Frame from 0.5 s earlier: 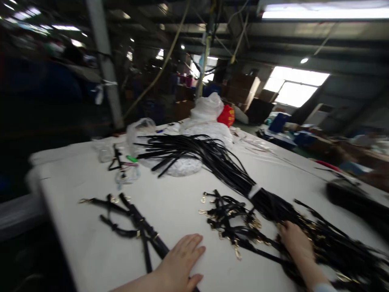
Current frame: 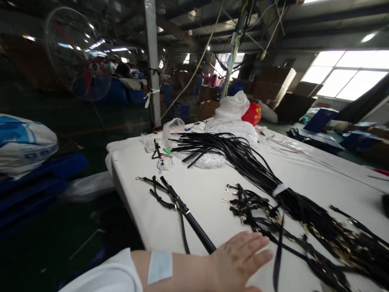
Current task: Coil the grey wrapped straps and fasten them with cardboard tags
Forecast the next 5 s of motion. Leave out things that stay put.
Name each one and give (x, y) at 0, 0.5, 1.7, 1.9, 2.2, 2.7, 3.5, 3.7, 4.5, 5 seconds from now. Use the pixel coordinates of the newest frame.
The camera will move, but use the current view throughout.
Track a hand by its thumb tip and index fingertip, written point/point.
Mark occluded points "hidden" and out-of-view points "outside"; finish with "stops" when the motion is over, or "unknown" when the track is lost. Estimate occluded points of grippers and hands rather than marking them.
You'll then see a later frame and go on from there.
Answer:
short black buckle strap with gold clasp: hidden hidden hidden hidden hidden hidden (243, 212) (234, 217) (202, 216) (181, 278)
left hand: outside/(269, 256) outside unknown

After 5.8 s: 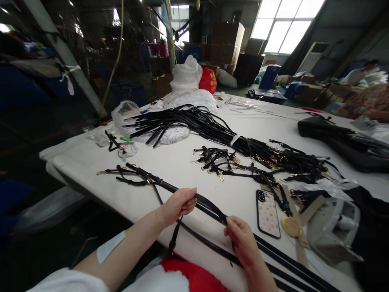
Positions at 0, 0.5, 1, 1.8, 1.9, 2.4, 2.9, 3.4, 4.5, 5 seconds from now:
long black leather strap: (224, 220) (222, 221) (274, 273) (286, 269) (286, 268) (288, 269) (290, 272) (290, 272) (293, 274) (285, 275)
short black buckle strap with gold clasp: (176, 232) (176, 231) (225, 235) (222, 226) (222, 226) (226, 228) (227, 228) (228, 231) (227, 232) (227, 236)
left hand: (198, 190)/(188, 204) (208, 199)/(194, 208) (227, 240)/(225, 243) (227, 228)/(221, 236) (227, 228)/(221, 236) (229, 230)/(222, 238) (230, 230)/(225, 238) (233, 233)/(230, 243) (234, 244)/(235, 239) (237, 249)/(238, 242)
right hand: (228, 219)/(224, 226) (224, 220)/(222, 227) (234, 238)/(228, 222) (248, 234)/(246, 235) (247, 236)/(245, 234) (253, 231)/(244, 229) (251, 236)/(244, 230) (251, 242)/(239, 234) (256, 233)/(249, 242) (241, 235)/(240, 251)

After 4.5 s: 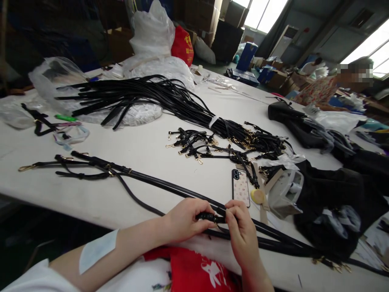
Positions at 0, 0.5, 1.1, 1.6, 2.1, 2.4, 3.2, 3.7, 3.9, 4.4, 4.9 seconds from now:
long black leather strap: (263, 242) (256, 242) (257, 242) (259, 241) (257, 242) (261, 243) (261, 242) (265, 247) (269, 249) (267, 247) (260, 241)
short black buckle strap with gold clasp: (206, 216) (206, 219) (206, 219) (204, 214) (205, 220) (206, 217) (212, 217) (208, 218) (194, 204) (180, 217) (194, 215)
left hand: (213, 226)/(214, 221) (216, 230)/(216, 223) (217, 229)/(221, 222) (214, 223)/(212, 215) (216, 227)/(212, 222) (217, 227)/(213, 221) (209, 215)/(208, 215) (210, 212)/(199, 224) (197, 198)/(185, 210) (184, 231)/(186, 227) (200, 228)/(203, 223)
right hand: (234, 213)/(227, 221) (220, 216)/(219, 230) (218, 219)/(214, 229) (219, 216)/(219, 220) (216, 217)/(214, 223) (220, 218)/(218, 224) (215, 222)/(213, 214) (218, 223)/(218, 222) (222, 221)/(222, 218) (219, 215)/(220, 228) (208, 216)/(215, 236)

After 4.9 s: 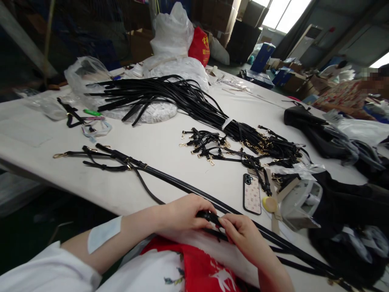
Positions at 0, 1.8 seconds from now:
long black leather strap: (277, 251) (213, 207)
short black buckle strap with gold clasp: (207, 216) (158, 180)
left hand: (213, 229)/(215, 224) (167, 173)/(156, 186)

